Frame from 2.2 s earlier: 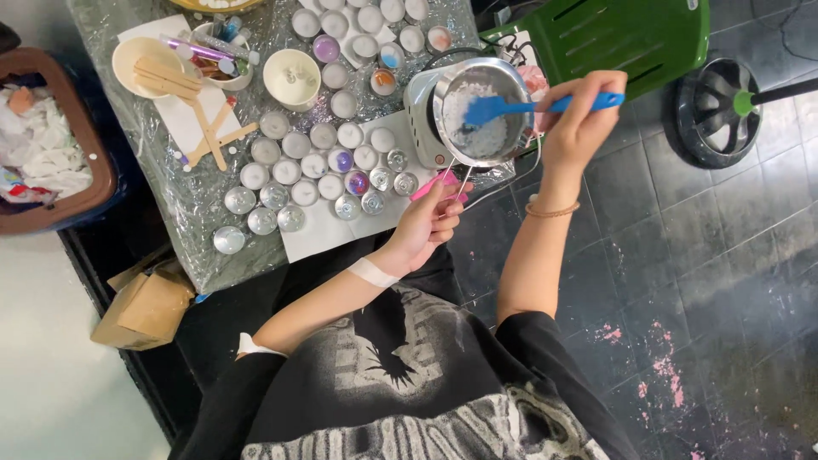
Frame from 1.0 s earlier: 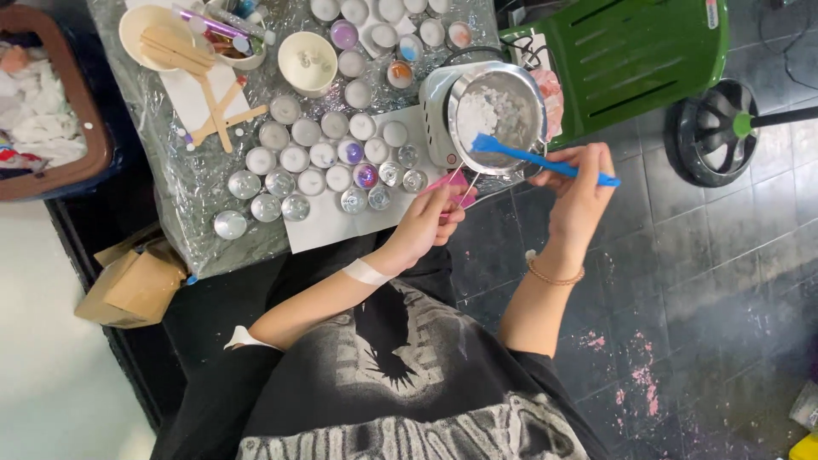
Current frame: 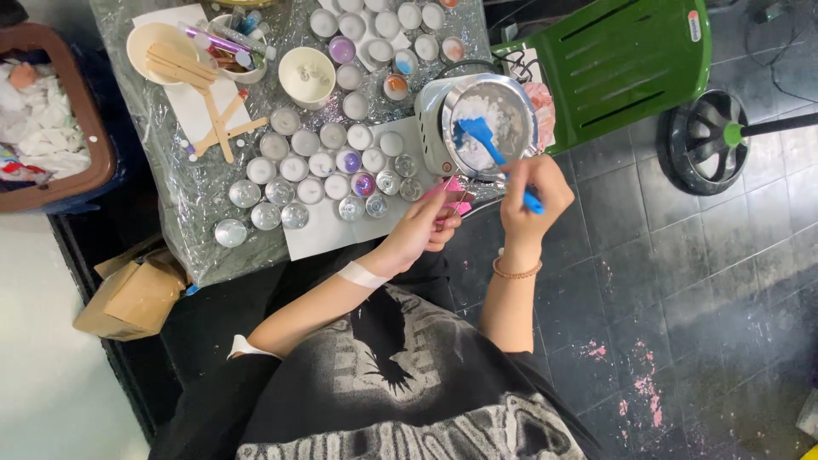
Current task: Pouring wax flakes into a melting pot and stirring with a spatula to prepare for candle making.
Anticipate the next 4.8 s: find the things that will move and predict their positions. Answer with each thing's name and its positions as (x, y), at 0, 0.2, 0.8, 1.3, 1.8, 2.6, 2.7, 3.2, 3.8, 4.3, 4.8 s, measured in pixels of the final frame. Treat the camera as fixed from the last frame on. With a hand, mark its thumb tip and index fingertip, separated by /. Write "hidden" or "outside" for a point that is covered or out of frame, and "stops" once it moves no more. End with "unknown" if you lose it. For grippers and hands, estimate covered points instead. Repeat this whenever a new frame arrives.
blue silicone spatula: (500, 161) (510, 181) (520, 186) (525, 179) (511, 186) (525, 173) (517, 191) (541, 170) (555, 170) (534, 180) (528, 161)
steel melting pot with wire handle: (487, 125) (486, 130) (489, 136) (485, 135) (486, 138) (484, 130) (481, 137) (487, 138) stops
left hand: (441, 194)/(469, 200) (436, 193)/(464, 198) (438, 195)/(466, 215) (434, 195)/(464, 214) (433, 195)/(461, 212) stops
right hand: (526, 157)/(518, 175) (552, 169)/(529, 184) (567, 178)/(538, 194) (561, 180)/(536, 192) (549, 181)/(528, 197) (551, 175)/(530, 187) (549, 179)/(525, 191) (565, 153)/(542, 173) (558, 180)/(559, 177) (569, 154)/(548, 181) (550, 145)/(550, 168)

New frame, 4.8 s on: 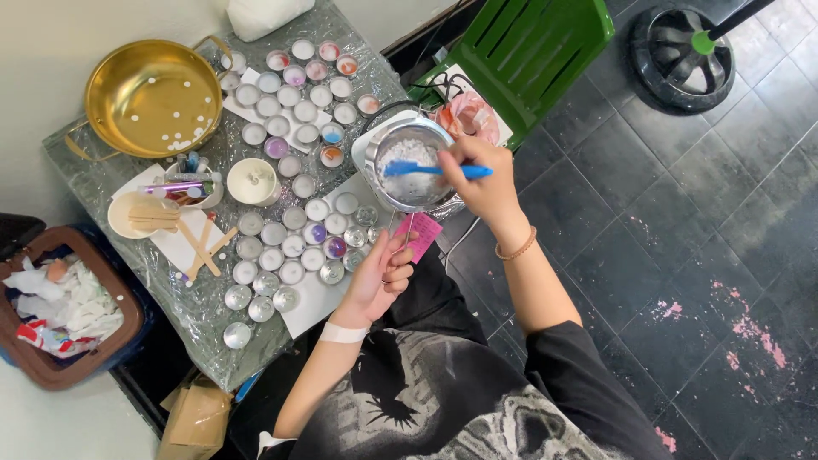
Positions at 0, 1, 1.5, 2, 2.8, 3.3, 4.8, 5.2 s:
blue silicone spatula: (437, 170) (470, 192) (442, 176) (462, 164) (433, 174) (440, 172) (441, 190) (462, 159)
right hand: (447, 149)/(460, 167) (475, 163)/(479, 185) (448, 169)/(459, 173) (460, 157)/(468, 159) (429, 182)/(433, 176) (447, 171)/(447, 171) (459, 164)/(453, 183) (464, 128)/(459, 151)

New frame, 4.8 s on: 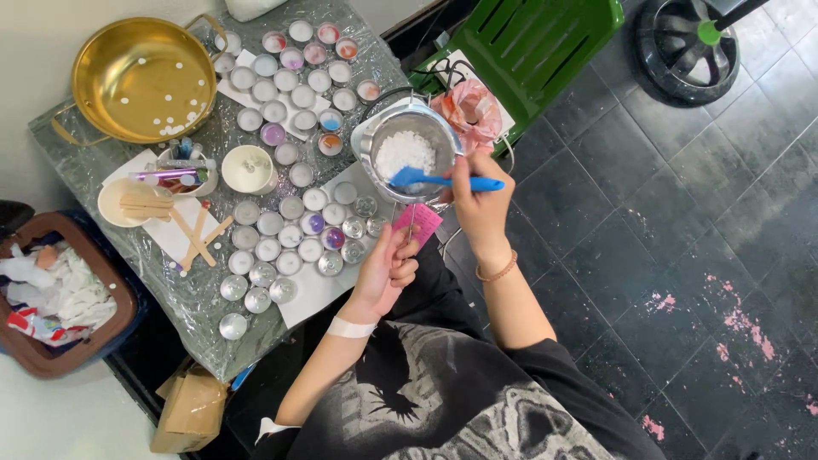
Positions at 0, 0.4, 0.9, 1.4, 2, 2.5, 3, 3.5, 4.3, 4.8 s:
blue silicone spatula: (445, 181) (467, 150) (463, 160) (448, 166) (447, 166) (444, 158) (473, 140) (471, 157) (465, 156) (450, 154)
left hand: (386, 224)/(419, 233) (388, 225)/(419, 233) (388, 223)/(420, 231) (389, 223)/(422, 232) (392, 225)/(425, 231) (390, 225)/(423, 230) (391, 226)/(423, 230) (388, 226)/(422, 232) (372, 221)/(375, 207) (357, 211)/(344, 183)
right hand: (464, 154)/(457, 174) (470, 117)/(464, 141) (463, 125)/(460, 150) (458, 134)/(456, 153) (457, 135)/(457, 156) (464, 126)/(455, 147) (476, 115)/(466, 136) (476, 127)/(471, 148) (466, 156)/(472, 166) (453, 144)/(452, 156)

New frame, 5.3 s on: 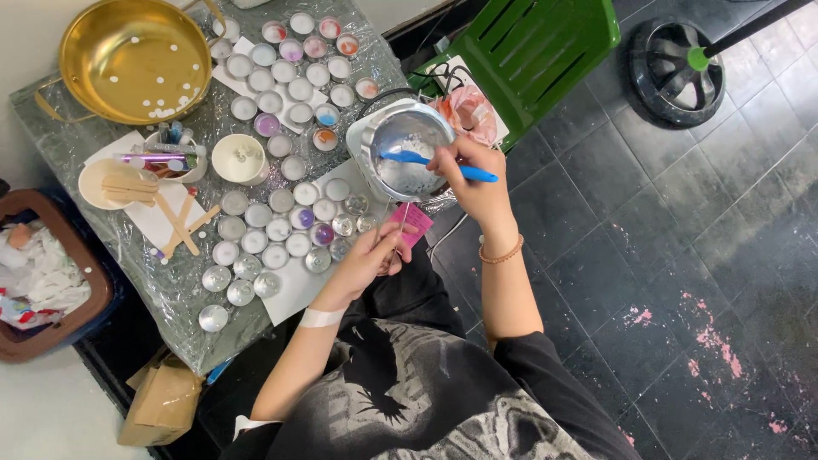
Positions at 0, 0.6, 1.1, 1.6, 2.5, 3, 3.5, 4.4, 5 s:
blue silicone spatula: (437, 165) (448, 155) (446, 176) (449, 157) (448, 154) (461, 158) (473, 150) (463, 177) (457, 179)
right hand: (444, 149)/(444, 164) (460, 143)/(452, 163) (459, 152)/(444, 173) (465, 142)/(450, 159) (461, 135)/(449, 156) (460, 135)/(450, 157) (487, 133)/(478, 142) (450, 150)/(465, 175) (449, 147)/(455, 169)

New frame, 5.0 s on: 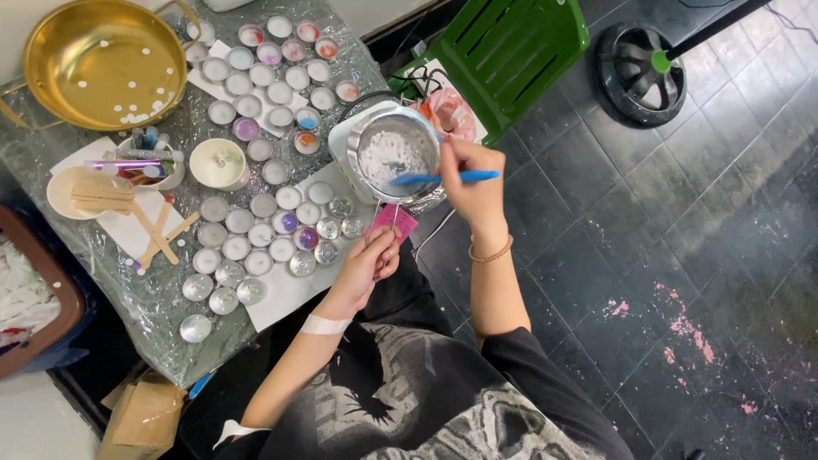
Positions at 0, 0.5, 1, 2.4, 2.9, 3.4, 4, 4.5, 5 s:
blue silicone spatula: (444, 178) (438, 156) (435, 142) (417, 173) (445, 183) (436, 153) (451, 161) (443, 168) (427, 167)
left hand: (390, 233)/(399, 239) (391, 232)/(400, 239) (392, 233)/(399, 240) (366, 217)/(407, 247) (352, 214)/(387, 244) (352, 217)/(383, 238) (368, 222)/(393, 247) (358, 217)/(386, 240) (362, 215)/(389, 240)
right hand: (435, 146)/(442, 168) (429, 147)/(446, 143) (427, 165)/(435, 150) (418, 160)/(429, 174) (459, 155)/(450, 174) (449, 128)/(438, 151) (451, 136)/(447, 155) (443, 135)/(438, 153) (440, 134)/(439, 149)

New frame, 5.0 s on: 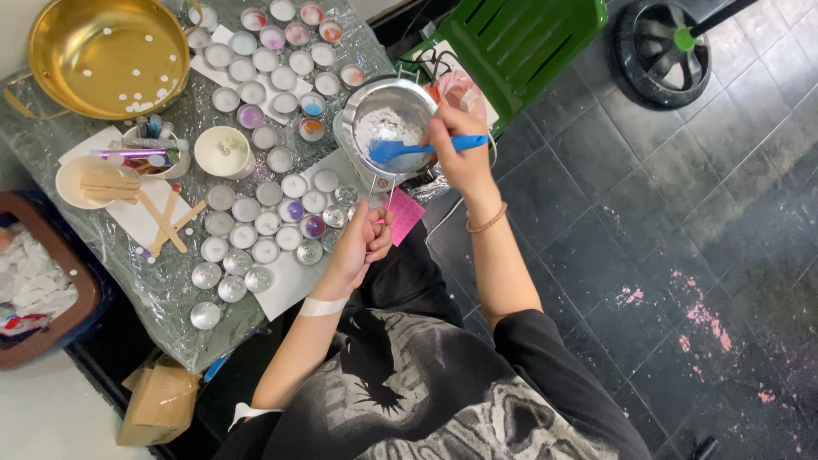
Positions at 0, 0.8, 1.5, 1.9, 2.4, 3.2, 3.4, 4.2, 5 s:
blue silicone spatula: (427, 148) (424, 139) (442, 138) (439, 124) (451, 128) (451, 139) (428, 151) (425, 135) (435, 141)
right hand: (440, 113)/(439, 129) (438, 112)/(439, 132) (456, 91)/(442, 124) (455, 94)/(438, 123) (461, 87)/(444, 117) (467, 92)/(447, 127) (453, 109)/(438, 134) (422, 118)/(434, 136) (417, 123)/(433, 136)

